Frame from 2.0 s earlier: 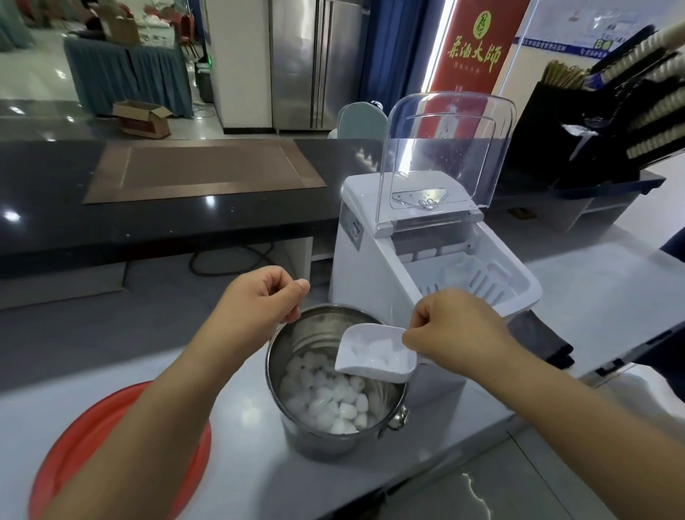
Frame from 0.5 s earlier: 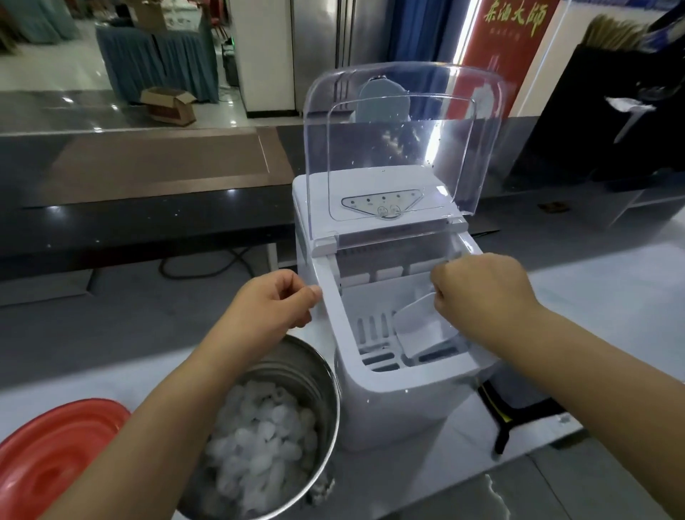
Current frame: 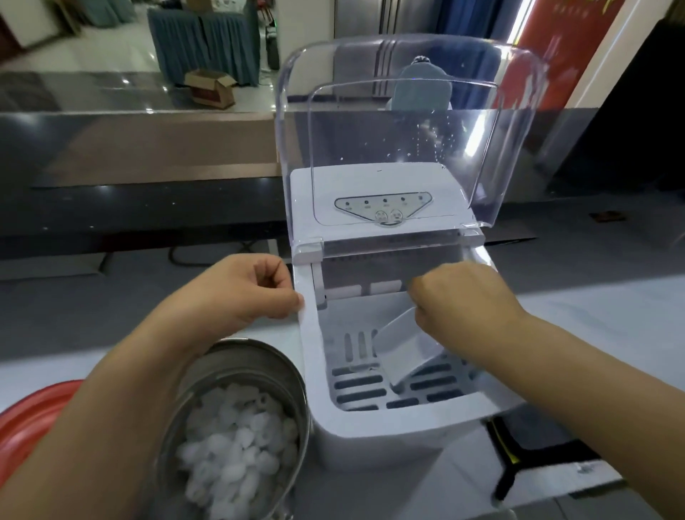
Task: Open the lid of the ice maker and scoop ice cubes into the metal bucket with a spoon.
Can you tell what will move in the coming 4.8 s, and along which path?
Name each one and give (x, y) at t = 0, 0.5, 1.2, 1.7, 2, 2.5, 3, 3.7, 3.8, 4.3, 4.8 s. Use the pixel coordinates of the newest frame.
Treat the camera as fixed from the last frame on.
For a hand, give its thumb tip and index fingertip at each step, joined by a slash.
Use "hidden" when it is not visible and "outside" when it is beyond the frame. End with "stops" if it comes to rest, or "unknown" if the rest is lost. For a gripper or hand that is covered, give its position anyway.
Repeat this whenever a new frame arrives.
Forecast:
white plastic ice scoop: (408, 345) (378, 353) (370, 364) (376, 305) (356, 320) (273, 364) (370, 288) (414, 362) (414, 359) (409, 354) (406, 362)
left hand: (303, 302)/(292, 302) (310, 306)/(293, 305) (302, 301)/(291, 303) (303, 298)/(286, 305) (269, 301)/(249, 316) (191, 331)/(157, 349) (251, 304)/(232, 324) (309, 297)/(291, 306) stops
right hand: (424, 292)/(421, 300) (402, 304)/(390, 307) (405, 336)/(406, 338) (424, 297)/(425, 297) (400, 308)/(406, 309) (287, 294)/(288, 300) (392, 244)/(394, 255) (450, 326)/(446, 331) (445, 320)/(443, 326) (436, 312)/(437, 321) (432, 321)/(430, 323)

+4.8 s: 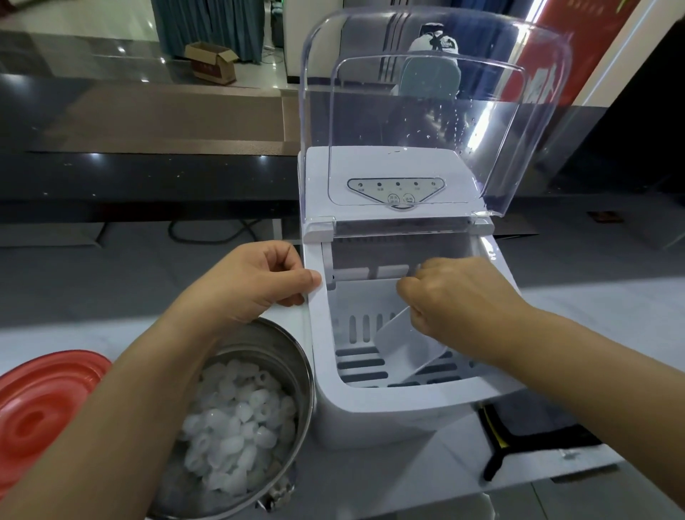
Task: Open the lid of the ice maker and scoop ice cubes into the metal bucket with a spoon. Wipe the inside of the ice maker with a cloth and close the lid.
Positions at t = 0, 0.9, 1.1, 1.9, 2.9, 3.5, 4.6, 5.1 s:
white plastic ice scoop: (409, 345) (403, 317) (407, 282) (221, 398) (229, 423) (229, 423) hidden hidden
yellow and dark grey cloth: (534, 423) (534, 423) (534, 423) (534, 423) (534, 423) (534, 423) (560, 405) (593, 425)
left hand: (320, 275)/(303, 283) (304, 273)/(283, 291) (261, 273)/(241, 293) (128, 340)/(98, 364) (198, 380)/(168, 407) (440, 464)/(418, 515) (519, 431)/(517, 425) (592, 383)/(601, 398)
right hand: (437, 307)/(437, 308) (430, 285)/(436, 288) (439, 254)/(443, 264) (237, 386)/(234, 363) (244, 418)/(208, 437) (468, 457)/(454, 462) (649, 440)/(643, 434) (619, 415)/(604, 424)

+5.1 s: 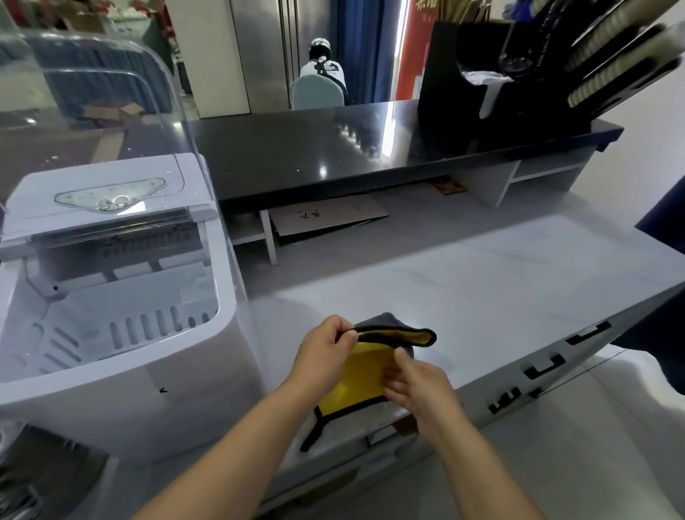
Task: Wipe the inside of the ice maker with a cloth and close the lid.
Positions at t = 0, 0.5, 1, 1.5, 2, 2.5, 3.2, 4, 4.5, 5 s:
yellow and dark grey cloth: (366, 367) (381, 349) (387, 305) (382, 311) (410, 289) (356, 274) (415, 282) (374, 276) (403, 270) (397, 281)
left hand: (354, 329)/(356, 339) (357, 283)/(365, 299) (365, 188)/(375, 200) (395, 168)/(408, 178) (395, 187)/(408, 187) (340, 152)/(349, 163) (342, 184)/(348, 198) (387, 198)/(381, 197) (408, 249)/(389, 228) (403, 259)/(407, 246)
right hand: (393, 352)/(387, 364) (429, 362)/(433, 366) (465, 337)/(474, 356) (497, 245)/(476, 230) (478, 214)/(458, 216) (450, 256)/(449, 250) (494, 151)/(510, 172) (429, 158)/(418, 139) (419, 176)/(431, 167) (425, 233)/(427, 249)

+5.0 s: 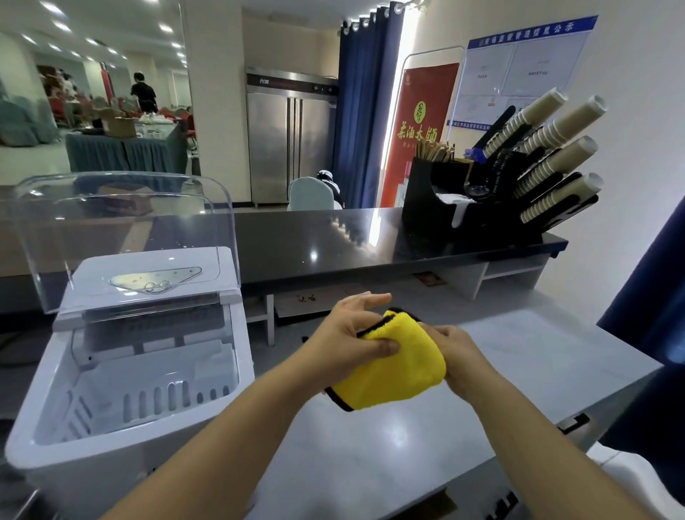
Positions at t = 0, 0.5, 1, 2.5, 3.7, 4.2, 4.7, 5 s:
yellow and dark grey cloth: (390, 365) (364, 310) (289, 280) (139, 214) (201, 260) (98, 289) (169, 285) (180, 251)
left hand: (397, 344)/(400, 334) (371, 312)/(350, 273) (208, 256)/(207, 246) (13, 200)/(77, 218) stops
right hand: (412, 323)/(415, 336) (405, 303)/(363, 308) (291, 285)/(300, 268) (112, 268)/(121, 201) (222, 313)/(194, 276) (117, 374)/(74, 311) (176, 341)/(156, 320) (201, 265)/(185, 213)

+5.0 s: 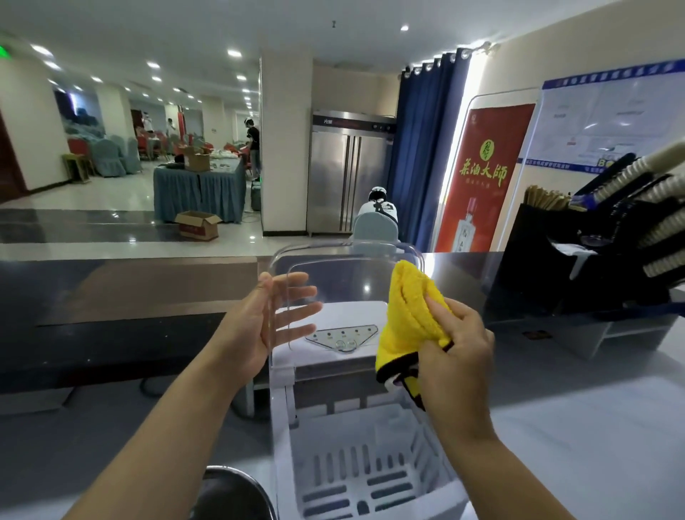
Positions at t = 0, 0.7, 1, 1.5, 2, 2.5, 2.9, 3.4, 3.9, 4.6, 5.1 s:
yellow and dark grey cloth: (412, 324) (304, 288) (306, 346) (282, 414) (307, 506) (423, 499) (479, 432) (430, 393) (348, 415) (308, 404) (367, 395)
left hand: (268, 273)/(309, 284) (253, 269)/(308, 277) (229, 269)/(307, 284) (186, 303)/(253, 308) (227, 358)/(257, 361) (262, 376)/(279, 376) (284, 381)/(290, 371) (286, 398)/(284, 372) (278, 404)/(278, 373) (278, 404)/(280, 371) (274, 398)/(276, 369)
right hand: (430, 339)/(421, 288) (292, 338)/(288, 287) (326, 386)/(294, 356) (314, 433)/(255, 415) outside (471, 511)/outside (541, 470)/(484, 471) (447, 401)/(406, 388) (350, 409)/(348, 400) (321, 424)/(317, 394) (385, 401)/(376, 378)

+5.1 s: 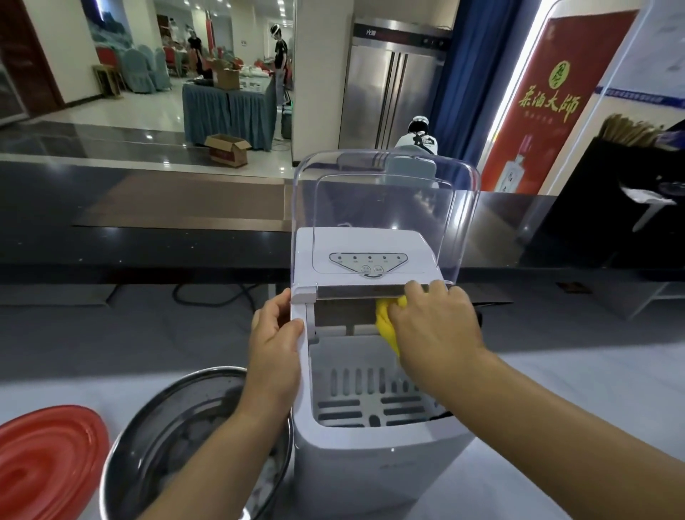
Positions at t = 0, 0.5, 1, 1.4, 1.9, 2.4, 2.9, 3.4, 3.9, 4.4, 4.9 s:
yellow and dark grey cloth: (390, 323) (355, 361) (340, 385) (362, 402) (368, 407) (372, 389) (412, 398) (415, 357) (434, 401) (401, 356) (368, 396)
left hand: (294, 313)/(298, 286) (296, 320)/(298, 288) (298, 317)/(303, 289) (299, 319)/(303, 289) (315, 356)/(289, 276) (320, 344)/(325, 326) (335, 384)/(317, 410) (340, 391)/(324, 408) (331, 386)/(305, 410) (329, 384)/(305, 411) (325, 371)/(317, 384)
right hand: (408, 331)/(401, 308) (355, 361)/(337, 331) (345, 406)/(323, 367) (392, 382)/(356, 402) (398, 400)/(363, 413) (396, 378)/(350, 373) (432, 381)/(407, 410) (426, 327)/(406, 372) (425, 375)/(422, 370) (419, 374)/(417, 372) (372, 401)/(376, 394)

